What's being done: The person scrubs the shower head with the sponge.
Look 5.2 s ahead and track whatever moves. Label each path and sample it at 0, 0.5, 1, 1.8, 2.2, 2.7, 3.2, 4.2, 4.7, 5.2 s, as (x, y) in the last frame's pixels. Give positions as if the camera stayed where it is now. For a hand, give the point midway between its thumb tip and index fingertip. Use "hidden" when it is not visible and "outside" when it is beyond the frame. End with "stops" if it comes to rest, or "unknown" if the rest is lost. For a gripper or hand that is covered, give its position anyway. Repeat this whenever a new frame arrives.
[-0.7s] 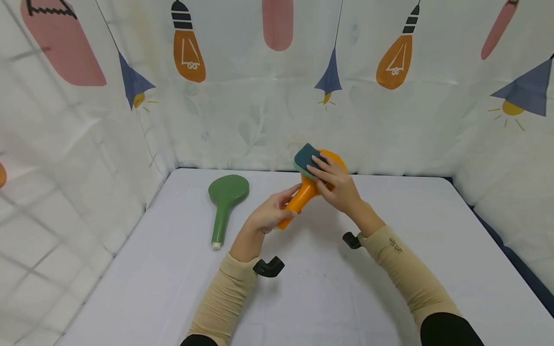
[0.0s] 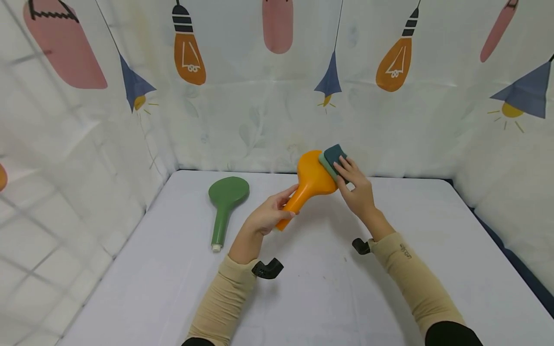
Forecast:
orange shower head: (312, 182) (315, 192) (317, 185) (305, 178) (303, 177) (305, 179) (300, 181) (303, 178) (314, 178) (311, 178)
green scouring sponge: (334, 162) (311, 171) (342, 161) (333, 169) (325, 172) (331, 171) (338, 167) (341, 167) (339, 166) (328, 170)
left hand: (289, 201) (296, 206) (292, 204) (285, 197) (285, 195) (285, 196) (285, 197) (283, 189) (294, 193) (292, 193)
right hand: (329, 171) (307, 182) (338, 166) (329, 181) (319, 189) (325, 185) (334, 183) (336, 180) (331, 179) (319, 184)

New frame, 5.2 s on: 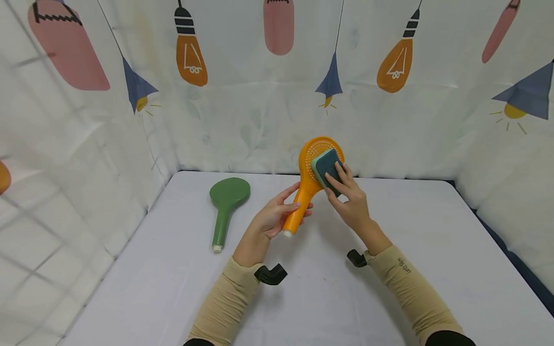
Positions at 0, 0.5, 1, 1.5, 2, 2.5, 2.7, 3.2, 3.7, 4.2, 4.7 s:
orange shower head: (312, 179) (313, 183) (313, 183) (307, 188) (311, 183) (310, 184) (308, 193) (315, 188) (311, 183) (305, 185) (307, 186)
green scouring sponge: (329, 171) (329, 164) (342, 159) (311, 166) (328, 152) (318, 157) (305, 164) (321, 156) (337, 162) (320, 174) (314, 167)
right hand: (320, 184) (323, 176) (334, 165) (304, 178) (319, 160) (309, 165) (298, 174) (313, 163) (329, 168) (315, 185) (307, 179)

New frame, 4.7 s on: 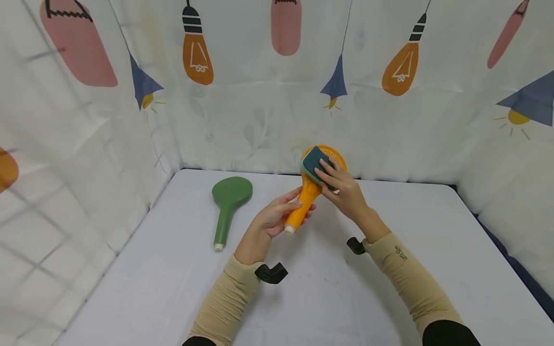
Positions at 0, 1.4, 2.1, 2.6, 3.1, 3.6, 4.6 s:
orange shower head: (311, 186) (312, 194) (320, 185) (314, 198) (322, 189) (316, 187) (304, 177)
green scouring sponge: (318, 167) (312, 168) (345, 158) (311, 169) (341, 160) (329, 172) (320, 182)
right hand: (311, 179) (306, 180) (336, 163) (305, 181) (332, 167) (321, 182) (318, 197)

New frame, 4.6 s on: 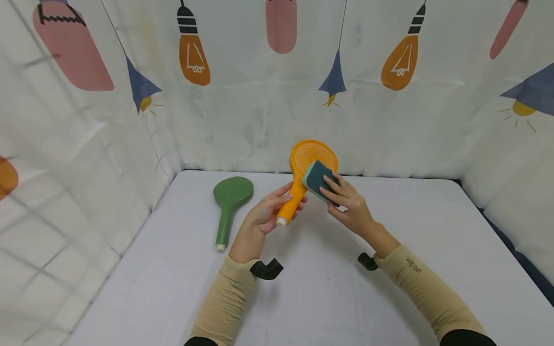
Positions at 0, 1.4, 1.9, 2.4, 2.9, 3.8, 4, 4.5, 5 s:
orange shower head: (303, 176) (307, 178) (290, 179) (277, 177) (272, 177) (254, 172) (261, 172) (268, 174) (257, 172)
green scouring sponge: (319, 181) (341, 171) (338, 172) (327, 176) (318, 182) (308, 195) (305, 196) (292, 186) (304, 199)
left hand: (287, 189) (291, 196) (291, 197) (274, 183) (272, 183) (246, 174) (255, 177) (263, 179) (248, 176)
right hand: (318, 195) (337, 180) (333, 184) (324, 188) (316, 195) (304, 209) (301, 208) (286, 202) (303, 213)

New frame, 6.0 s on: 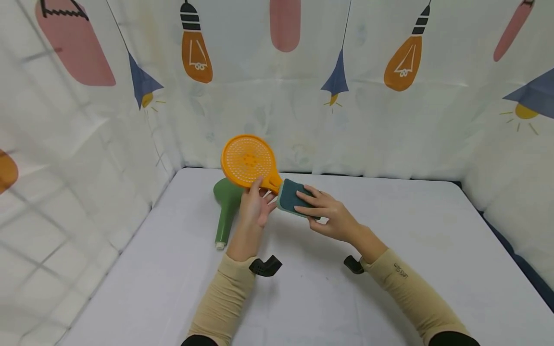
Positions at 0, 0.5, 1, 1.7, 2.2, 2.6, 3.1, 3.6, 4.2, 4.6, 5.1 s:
orange shower head: (259, 171) (255, 169) (259, 171) (251, 170) (259, 170) (268, 173) (270, 173) (272, 172) (270, 168) (264, 170) (263, 173)
green scouring sponge: (296, 198) (306, 191) (294, 196) (316, 194) (320, 191) (321, 190) (321, 188) (319, 190) (317, 194) (314, 203) (314, 201)
left hand: (251, 175) (250, 173) (252, 175) (251, 175) (257, 173) (260, 173) (259, 172) (252, 172) (262, 176) (262, 178) (252, 173)
right hand: (295, 214) (303, 201) (292, 212) (316, 207) (320, 203) (321, 203) (321, 201) (319, 203) (317, 208) (314, 217) (314, 218)

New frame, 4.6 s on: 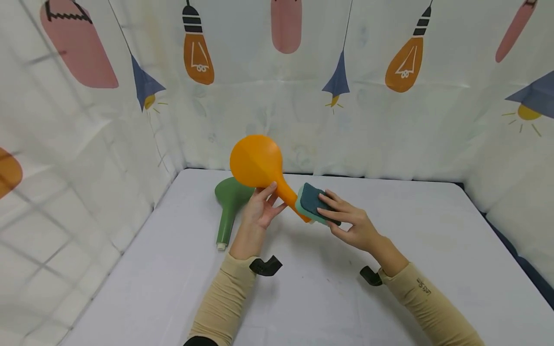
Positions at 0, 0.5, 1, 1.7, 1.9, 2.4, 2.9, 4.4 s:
green scouring sponge: (315, 204) (315, 202) (305, 193) (309, 202) (311, 197) (295, 203) (308, 206) (295, 206)
left hand: (263, 179) (253, 174) (265, 178) (249, 174) (255, 174) (257, 178) (250, 177) (259, 180)
right hand: (315, 218) (315, 219) (300, 212) (307, 222) (311, 213) (292, 222) (306, 223) (293, 223)

